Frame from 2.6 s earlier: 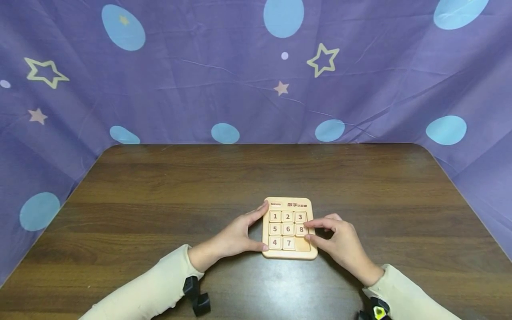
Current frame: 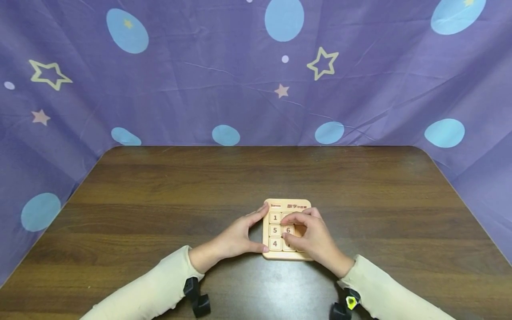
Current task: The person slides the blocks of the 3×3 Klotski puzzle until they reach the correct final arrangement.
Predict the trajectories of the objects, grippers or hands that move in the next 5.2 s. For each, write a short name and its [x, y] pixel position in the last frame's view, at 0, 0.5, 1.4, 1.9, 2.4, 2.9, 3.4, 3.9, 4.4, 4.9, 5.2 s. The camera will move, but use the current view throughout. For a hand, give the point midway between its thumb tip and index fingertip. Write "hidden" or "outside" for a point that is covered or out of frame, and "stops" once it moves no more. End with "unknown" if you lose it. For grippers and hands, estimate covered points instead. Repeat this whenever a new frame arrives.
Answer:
wooden number 6 tile: [288, 230] [294, 231] [302, 232] hidden hidden hidden hidden hidden [302, 232] stops
wooden number 5 tile: [275, 230] [275, 230] [275, 230] [275, 230] [275, 231] [275, 230] [276, 230] [286, 231] stops
right hand: [277, 232] [284, 231] [290, 232] [271, 233] [265, 231] [264, 230] [264, 231] [276, 232] [276, 239] [274, 244] [274, 239]

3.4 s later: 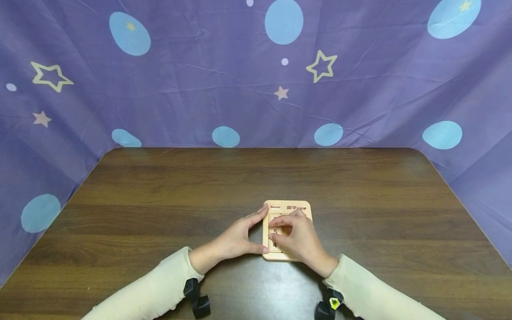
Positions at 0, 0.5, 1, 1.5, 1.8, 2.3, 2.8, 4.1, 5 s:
wooden number 5 tile: [276, 231] [286, 232] stops
wooden number 4 tile: [274, 245] [274, 245] [274, 245] [275, 245] [275, 238] [275, 232] stops
wooden number 7 tile: [289, 246] [289, 246] [289, 246] [289, 246] [289, 246] [289, 246] [289, 246] [279, 245] [276, 246]
right hand: [264, 232] [276, 232] [276, 240] [274, 245] [273, 240] [275, 232] [281, 233] [283, 246] [300, 246]

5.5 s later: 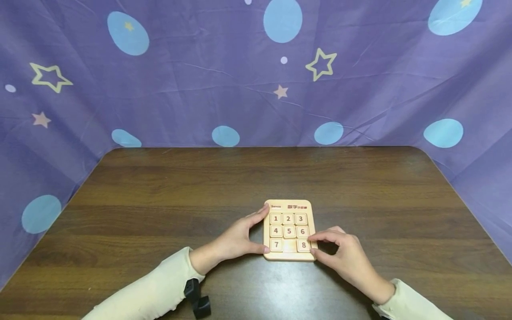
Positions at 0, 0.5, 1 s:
wooden number 8 tile: [304, 245] [302, 246] [291, 245]
right hand: [305, 247] [302, 246] [292, 245]

